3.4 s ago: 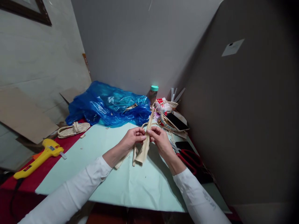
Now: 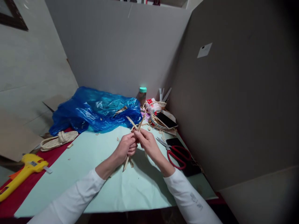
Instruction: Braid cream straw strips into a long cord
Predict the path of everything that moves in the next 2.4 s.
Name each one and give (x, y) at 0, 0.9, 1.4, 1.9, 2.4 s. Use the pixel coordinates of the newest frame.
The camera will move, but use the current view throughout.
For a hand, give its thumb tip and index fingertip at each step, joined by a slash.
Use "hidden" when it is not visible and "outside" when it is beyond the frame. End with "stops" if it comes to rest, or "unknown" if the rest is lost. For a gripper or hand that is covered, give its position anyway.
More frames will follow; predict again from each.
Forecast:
cream straw strip: (136, 132) (180, 123) (179, 126) (179, 128) (179, 128)
right hand: (137, 130)/(137, 135) (180, 128)/(181, 128) (153, 118)/(151, 117) (136, 105)/(132, 106) (132, 104)/(129, 106)

